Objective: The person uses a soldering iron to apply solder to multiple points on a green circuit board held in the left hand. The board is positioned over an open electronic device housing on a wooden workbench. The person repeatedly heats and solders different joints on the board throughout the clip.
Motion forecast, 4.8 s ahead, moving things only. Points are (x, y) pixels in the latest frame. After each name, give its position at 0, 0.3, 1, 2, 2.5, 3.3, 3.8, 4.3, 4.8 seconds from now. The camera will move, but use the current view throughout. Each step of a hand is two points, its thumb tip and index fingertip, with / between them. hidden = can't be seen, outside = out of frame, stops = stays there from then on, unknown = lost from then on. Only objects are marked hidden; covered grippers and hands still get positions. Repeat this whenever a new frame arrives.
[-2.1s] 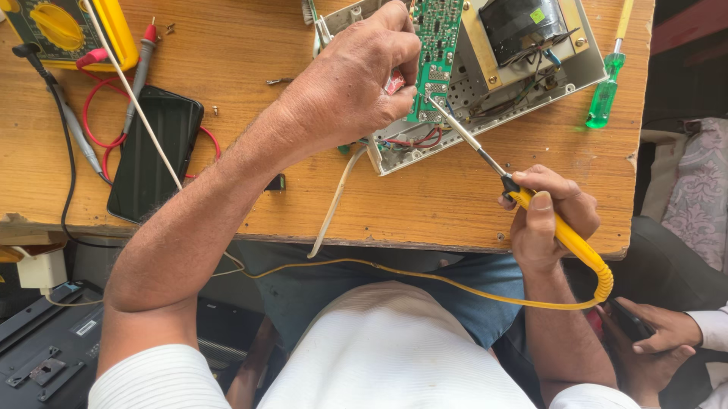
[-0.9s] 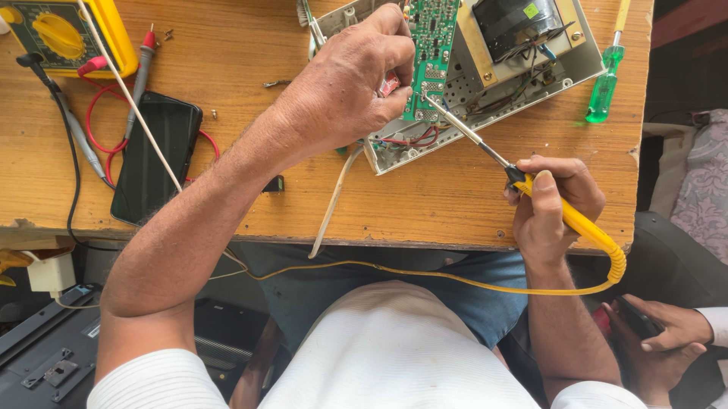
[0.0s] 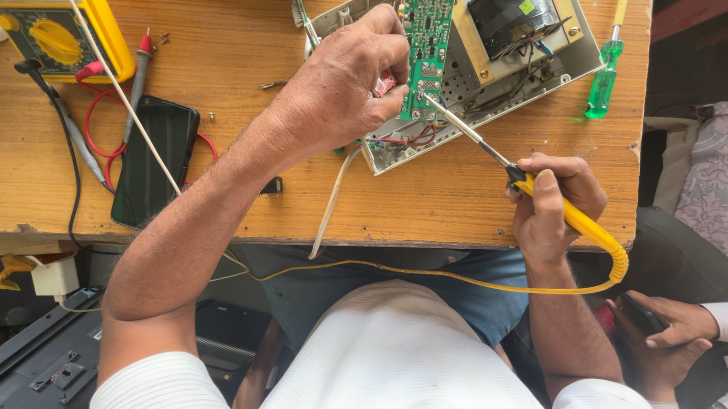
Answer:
yellow soldering iron: (528, 185) (527, 184) (528, 183) (526, 182) (522, 185) (499, 203) (487, 212) (500, 207) (503, 197)
right hand: (546, 175)/(533, 166) (545, 171)/(529, 167) (545, 170)/(529, 167) (542, 169)/(529, 162) (537, 173)/(525, 167) (509, 190)/(503, 180) (490, 196)/(488, 188) (502, 191)/(502, 184) (496, 189)/(502, 177)

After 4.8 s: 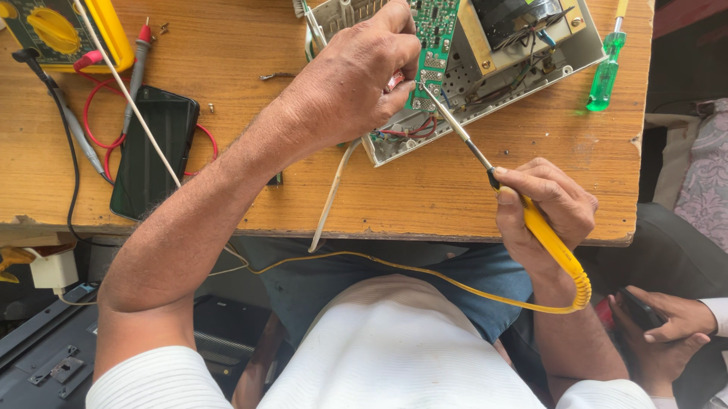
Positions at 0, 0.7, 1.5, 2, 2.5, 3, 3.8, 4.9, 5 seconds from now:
yellow soldering iron: (504, 191) (501, 189) (541, 158) (544, 155) (553, 152) (550, 146) (545, 149) (535, 163) (535, 162)
right hand: (497, 182)/(502, 171) (490, 188)/(506, 170) (527, 167)/(540, 135) (535, 163)/(543, 135) (547, 154)/(553, 129) (551, 144)/(547, 133) (548, 146)/(544, 138) (530, 166)/(534, 149) (529, 167)/(534, 149)

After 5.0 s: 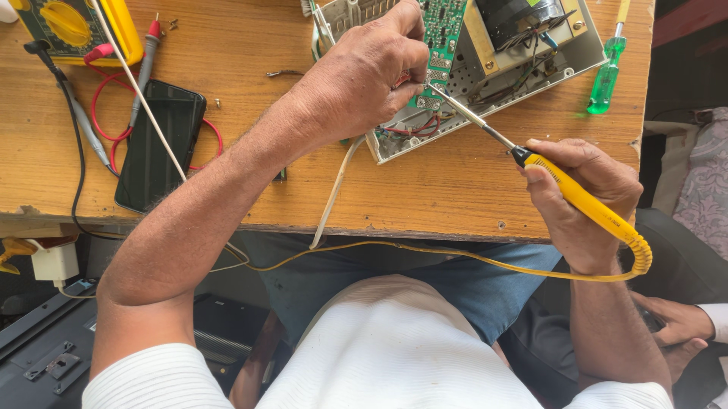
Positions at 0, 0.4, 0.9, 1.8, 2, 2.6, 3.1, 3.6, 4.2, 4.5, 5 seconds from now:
yellow soldering iron: (536, 164) (534, 165) (540, 170) (536, 162) (535, 163) (534, 165) (539, 161) (540, 162) (535, 165) (532, 168) (509, 188)
right hand: (530, 168)/(534, 150) (525, 170)/(535, 150) (529, 169)/(540, 151) (533, 163)/(538, 146) (531, 166)/(536, 149) (522, 171)/(535, 149) (526, 167)/(539, 142) (530, 168)/(542, 145) (531, 168)/(535, 151) (525, 169)/(532, 152) (494, 191)/(502, 171)

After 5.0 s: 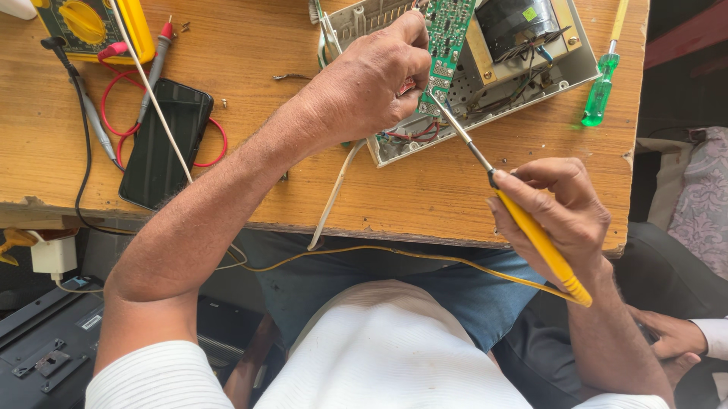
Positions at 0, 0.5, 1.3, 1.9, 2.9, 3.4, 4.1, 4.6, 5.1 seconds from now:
yellow soldering iron: (505, 195) (492, 201) (490, 201) (491, 200) (614, 85) outside (522, 53) outside (501, 7)
green circuit board: (446, 49) (446, 48) (446, 48) (446, 47) (441, 28) (439, 7) stops
red solder wire spool: (406, 86) (407, 86) hidden hidden (407, 21) outside (396, 1) (396, 6) (415, 32)
open device housing with transformer: (474, 65) (474, 65) (474, 65) (474, 65) (470, 47) (467, 44) (471, 34) (465, 29) (465, 29)
left hand: (415, 91)/(413, 88) (416, 90)/(414, 89) (418, 89)/(416, 89) (421, 88)/(416, 87) (420, 16)/(419, 17) outside unknown
right hand: (490, 198)/(498, 178) (477, 208)/(480, 191) (477, 212)/(471, 198) (476, 211)/(473, 196) (605, 87)/(618, 74) outside (448, 103)/(484, 61) (571, 25)/outside (450, 46)/(478, 36)

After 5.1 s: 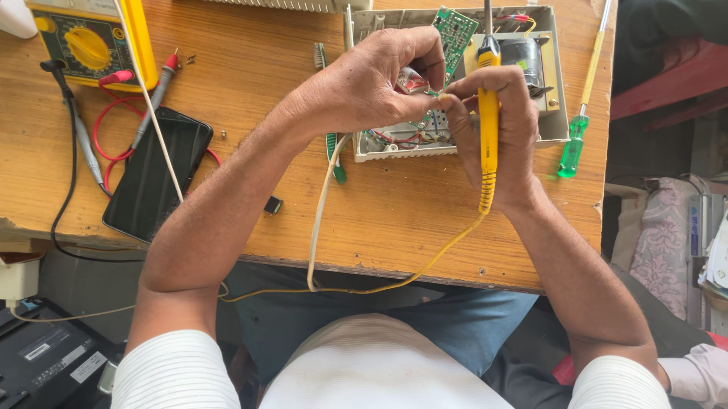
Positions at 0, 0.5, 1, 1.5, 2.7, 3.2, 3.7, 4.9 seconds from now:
yellow soldering iron: (489, 68) (494, 76) (601, 84) (572, 116) (564, 112) (554, 109) (548, 104) (548, 98)
red solder wire spool: (411, 82) (395, 89) (388, 91) (392, 97) (400, 98) (396, 98) (390, 93) (394, 89)
left hand: (442, 104)/(432, 87) (425, 105)/(420, 96) (403, 100)/(397, 96) (401, 95)/(396, 96) (404, 95)/(401, 100) (402, 98)/(398, 102) (399, 99)/(394, 97) (404, 95)/(402, 96)
right hand: (442, 97)/(468, 90) (472, 103)/(476, 87) (669, 87)/(624, 83) (617, 96)/(580, 121) (603, 92)/(572, 114) (589, 80)/(561, 101) (580, 75)/(556, 95) (574, 73)/(548, 93)

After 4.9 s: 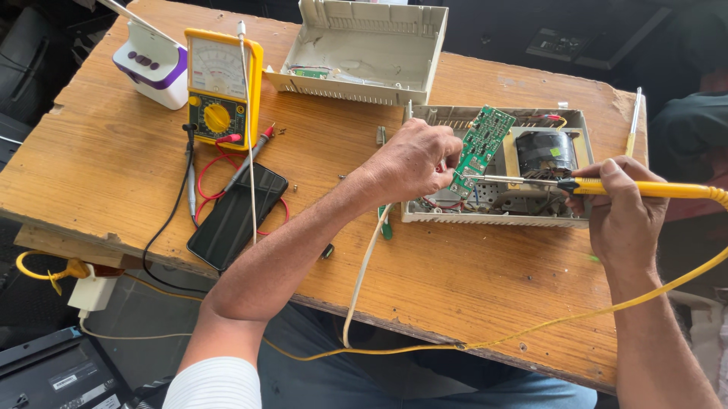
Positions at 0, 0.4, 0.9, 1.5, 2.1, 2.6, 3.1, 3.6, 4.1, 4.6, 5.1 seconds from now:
right hand: (612, 166)/(587, 182) (612, 166)/(585, 182) (613, 168)/(590, 182) (617, 170)/(595, 189) (622, 172)/(600, 189) (620, 174)/(598, 190) (618, 177)/(597, 191) (617, 178)/(597, 191) (609, 174)/(591, 188) (592, 178)/(577, 187) (589, 181)/(571, 189)

